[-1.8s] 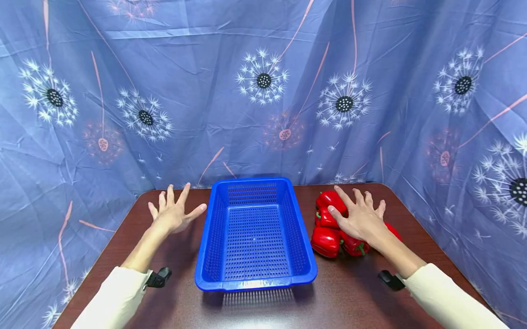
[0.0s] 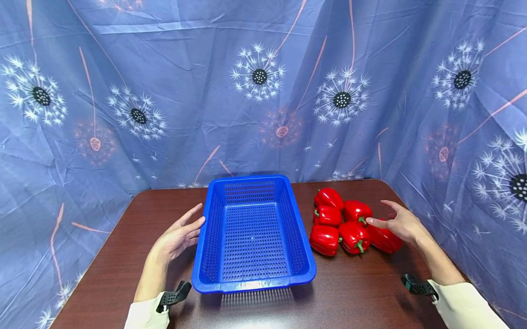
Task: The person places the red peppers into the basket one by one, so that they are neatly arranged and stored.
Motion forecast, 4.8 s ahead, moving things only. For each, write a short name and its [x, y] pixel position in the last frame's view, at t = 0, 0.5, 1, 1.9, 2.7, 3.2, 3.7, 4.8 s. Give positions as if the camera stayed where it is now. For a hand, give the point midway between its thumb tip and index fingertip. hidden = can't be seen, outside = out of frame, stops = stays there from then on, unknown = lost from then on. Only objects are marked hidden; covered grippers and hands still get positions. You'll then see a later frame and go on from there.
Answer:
red bell pepper: [385, 237] [385, 237] [385, 237] [386, 234] [370, 211] [343, 196] [307, 192] [247, 186]
right hand: [382, 211] [384, 216] [385, 221] [385, 223] [371, 203] [345, 189] [312, 186] [254, 183]

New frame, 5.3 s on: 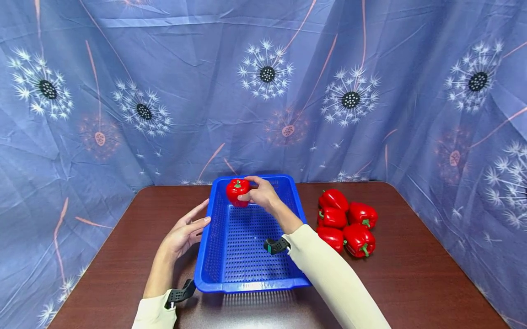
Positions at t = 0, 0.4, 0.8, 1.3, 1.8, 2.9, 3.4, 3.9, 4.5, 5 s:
red bell pepper: [239, 193] [237, 201] stops
right hand: [246, 189] [244, 198] [244, 201] [244, 201] [244, 201] [248, 183] [285, 181] [314, 185] [344, 195] [354, 214]

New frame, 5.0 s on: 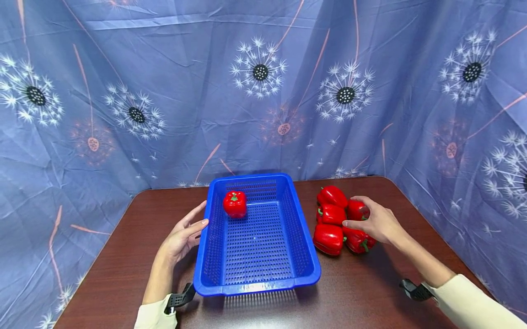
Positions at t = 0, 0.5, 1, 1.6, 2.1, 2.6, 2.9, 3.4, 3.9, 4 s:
red bell pepper: [358, 238] [358, 238] [358, 236] [358, 235] [360, 232] [361, 214] [351, 199] [327, 192] [311, 187] [308, 186]
right hand: [352, 210] [358, 226] [359, 235] [360, 235] [363, 230] [360, 208] [351, 195] [333, 187] [318, 183] [315, 182]

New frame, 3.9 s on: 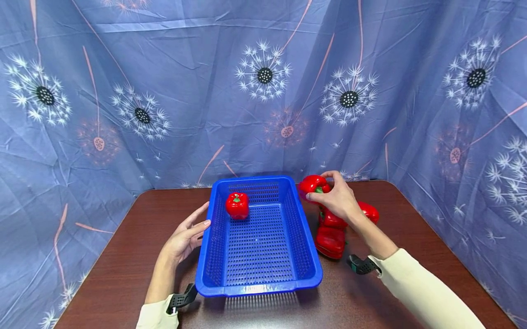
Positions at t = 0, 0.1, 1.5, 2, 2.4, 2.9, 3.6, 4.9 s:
red bell pepper: [314, 189] [311, 188] [264, 186] [263, 193] [263, 197] [263, 201] stops
right hand: [320, 186] [318, 185] [264, 181] [263, 188] [263, 192] [264, 197] stops

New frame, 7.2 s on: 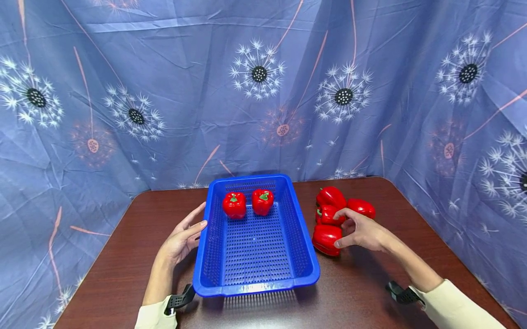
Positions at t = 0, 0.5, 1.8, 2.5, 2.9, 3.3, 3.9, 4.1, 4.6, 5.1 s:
red bell pepper: [327, 239] [327, 239] [326, 228] [315, 203] [296, 196] [276, 191] [238, 204] [235, 209] [235, 219] [236, 226]
right hand: [340, 234] [340, 239] [333, 224] [318, 196] [300, 191] [277, 187] [238, 201] [233, 207] [233, 217] [235, 225]

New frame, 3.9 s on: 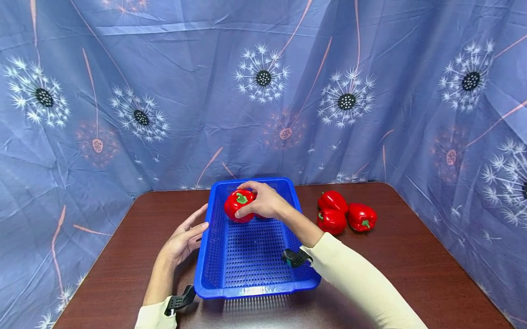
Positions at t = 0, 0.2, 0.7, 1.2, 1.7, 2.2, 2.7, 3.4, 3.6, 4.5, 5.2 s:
red bell pepper: [240, 206] [238, 211] [237, 221] [238, 228] [237, 230] stops
right hand: [241, 203] [236, 209] [235, 219] [236, 227] [235, 228] [236, 230] [236, 232] [236, 225] [236, 213] [309, 193] [359, 201]

